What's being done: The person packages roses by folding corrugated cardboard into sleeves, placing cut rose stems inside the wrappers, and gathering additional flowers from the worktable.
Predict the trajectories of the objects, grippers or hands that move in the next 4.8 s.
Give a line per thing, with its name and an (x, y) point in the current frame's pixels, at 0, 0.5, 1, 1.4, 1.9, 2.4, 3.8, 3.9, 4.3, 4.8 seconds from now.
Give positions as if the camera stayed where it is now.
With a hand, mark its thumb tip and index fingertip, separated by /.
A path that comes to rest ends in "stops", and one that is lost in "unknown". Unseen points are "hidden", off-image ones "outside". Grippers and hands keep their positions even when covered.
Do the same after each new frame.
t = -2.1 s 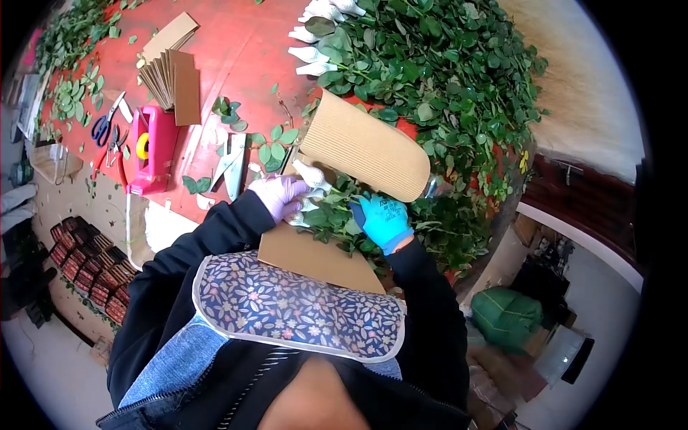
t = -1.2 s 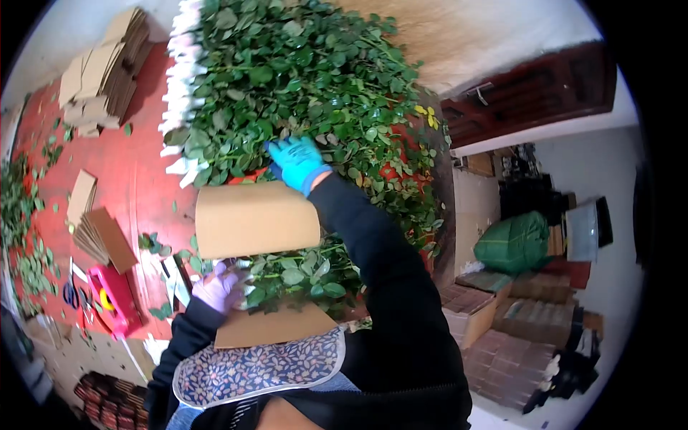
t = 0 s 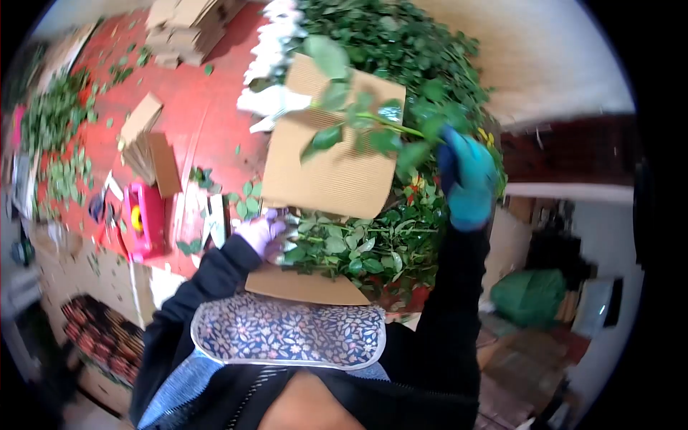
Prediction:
leafy long-stemmed rose: (376, 118) (348, 221) (359, 225) (364, 217) (362, 227) (360, 235) (354, 232) stops
white mesh bud sleeves: (288, 239) (288, 239) (288, 239) (288, 239) (288, 239) (288, 239) (239, 224) (232, 229) (264, 244) (199, 292)
left hand: (281, 247)/(292, 227) (282, 245)/(289, 225) (283, 239)/(288, 221) (280, 226)/(284, 218) (282, 213)/(279, 210) (238, 202)/(239, 201) (233, 207)/(235, 212) (219, 211)/(218, 216) (274, 244)/(269, 240) (192, 277)/(186, 277)
right hand: (441, 150)/(443, 127) (391, 228)/(384, 212) (316, 232)/(311, 217) (319, 222)/(319, 211) (311, 225)/(315, 213) (316, 221)/(315, 206) (311, 236)/(313, 226) (312, 238)/(315, 225) (313, 251)/(316, 246) (313, 248)/(316, 240)

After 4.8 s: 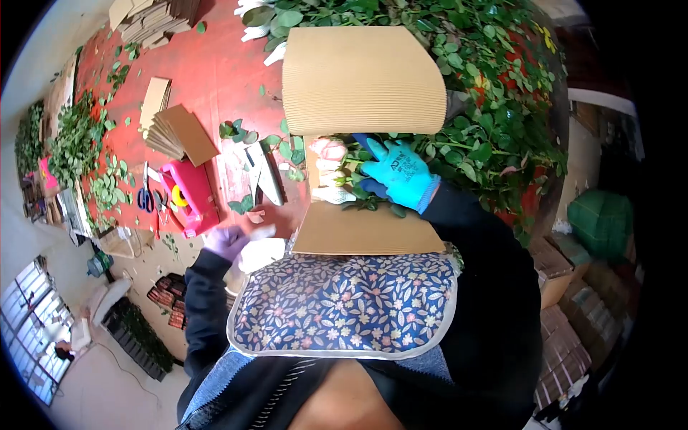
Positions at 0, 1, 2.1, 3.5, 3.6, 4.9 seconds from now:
left hand: (246, 238)/(241, 240) (320, 196)/(318, 195) (318, 205)/(335, 200) (334, 198)/(336, 182) stops
right hand: (372, 181)/(373, 170) (358, 200)/(370, 197) (357, 200)/(360, 193) (359, 175)/(361, 172) (359, 175)/(361, 173) (357, 152)/(349, 137)

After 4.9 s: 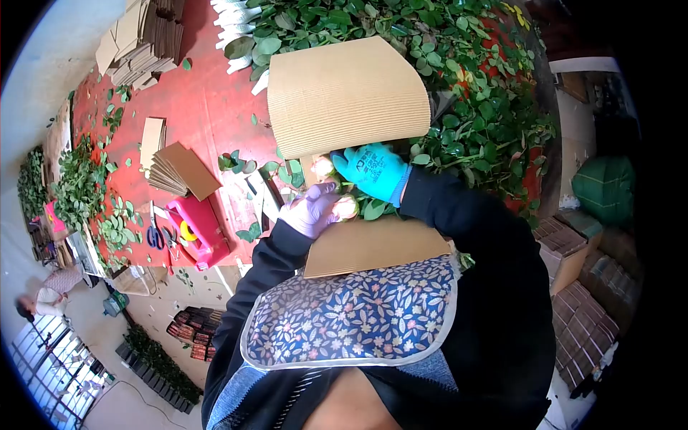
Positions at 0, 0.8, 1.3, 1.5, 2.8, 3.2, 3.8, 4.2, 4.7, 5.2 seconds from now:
large corrugated cardboard sheet: (346, 97) (346, 97) (346, 97) (346, 97) (346, 97) (346, 97) (335, 97) (352, 219) (353, 208) (343, 214)
left hand: (337, 214)/(338, 195) (334, 218)/(335, 183) (335, 217)/(335, 181) (332, 215)/(333, 181) (330, 214)/(333, 182) (327, 215)/(326, 165) (331, 214)/(323, 165) (326, 200)/(323, 168) (333, 201)/(336, 183) (202, 175)/(175, 183)
right hand: (351, 167)/(342, 153) (354, 171)/(346, 160) (375, 205)/(370, 199) (374, 197)/(369, 191) (343, 161)/(339, 153) (345, 159)/(337, 146) (406, 77)/(402, 44) (333, 181)/(312, 163) (337, 188)/(331, 152) (349, 202)/(337, 170)

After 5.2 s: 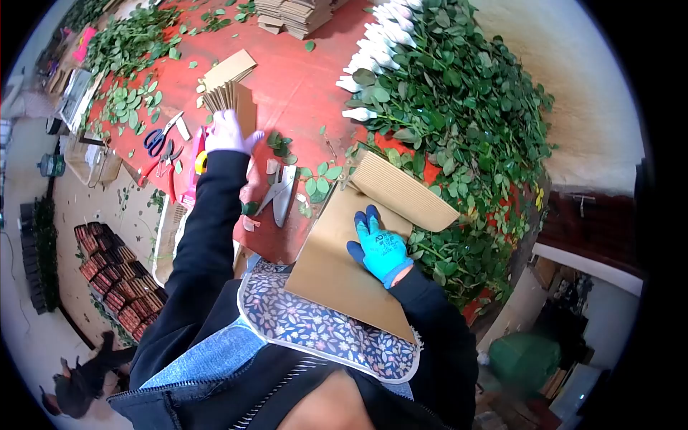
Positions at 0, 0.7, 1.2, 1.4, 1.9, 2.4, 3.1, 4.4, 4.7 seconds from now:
large corrugated cardboard sheet: (346, 253) (349, 261) (369, 256) (365, 256) (354, 266) (351, 271) (345, 267) (374, 236) (376, 239)
small cardboard rectangle: (246, 110) (269, 134) (348, 221) (341, 219) (336, 215) (344, 219) (346, 219) (356, 217) (356, 217)
left hand: (258, 133)/(232, 118) (259, 141)/(262, 130) (337, 220)/(330, 217) (339, 223)/(328, 218) (331, 231)/(328, 235) (313, 245)/(323, 235) (326, 228)/(332, 215) (334, 235)/(352, 202) (336, 236)/(355, 203)
right hand: (352, 246)/(360, 218) (353, 245)/(361, 216) (369, 246)/(373, 220) (346, 247)/(346, 213) (350, 249)/(351, 216) (354, 249)/(355, 217) (356, 249)/(355, 218) (349, 273)/(351, 255) (438, 169)/(438, 150)

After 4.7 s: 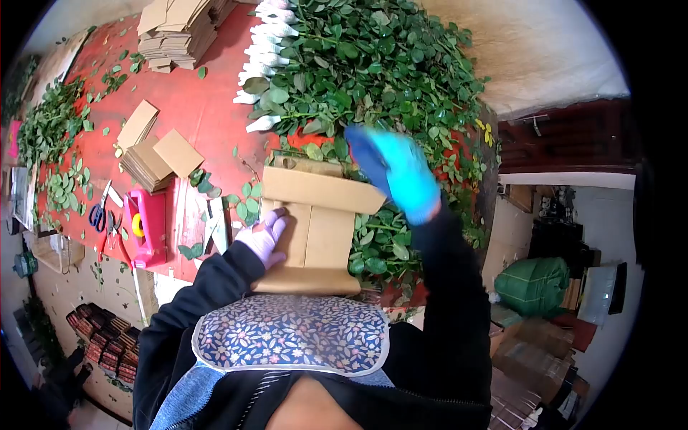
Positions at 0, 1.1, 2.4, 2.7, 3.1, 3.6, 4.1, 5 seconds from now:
leafy long-stemmed rose: (331, 120) (326, 200) (345, 266) stops
leafy long-stemmed rose: hidden hidden (317, 113) (317, 113) (320, 121) (323, 124) (327, 134) (328, 151)
left hand: (282, 256)/(288, 218) (290, 258)/(289, 224) (276, 263)/(285, 221) (277, 264)/(289, 220) (281, 267)/(288, 221) (280, 273)/(289, 227) stops
right hand: (353, 162)/(347, 141) (357, 203)/(345, 185) (369, 273)/(361, 252) (353, 127)/(353, 106) (350, 126)/(349, 118) (376, 135)/(365, 114) (371, 143)/(374, 123) (340, 119)/(341, 105)

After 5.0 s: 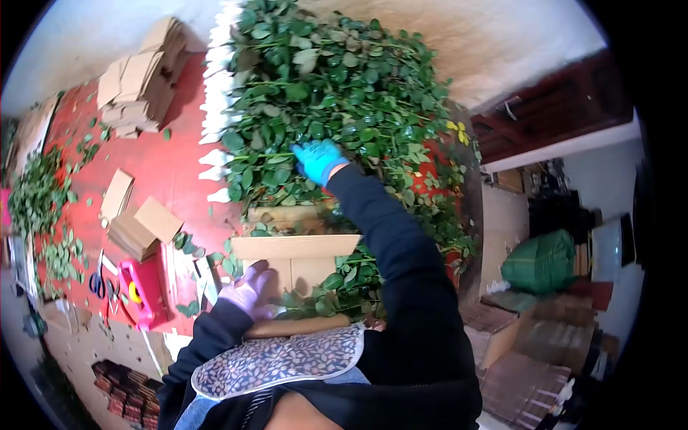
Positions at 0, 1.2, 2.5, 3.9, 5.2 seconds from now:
leafy long-stemmed rose: (285, 156) (278, 172) (294, 133) (305, 196) (326, 286)
left hand: (270, 316)/(270, 271) (268, 313)/(267, 271) (270, 311)/(254, 301) (267, 306)/(255, 296) (266, 312)/(270, 289)
right hand: (299, 163)/(298, 149) (302, 198)/(295, 172) (344, 147)/(342, 128) (362, 205)/(350, 188) (314, 173)/(315, 168)

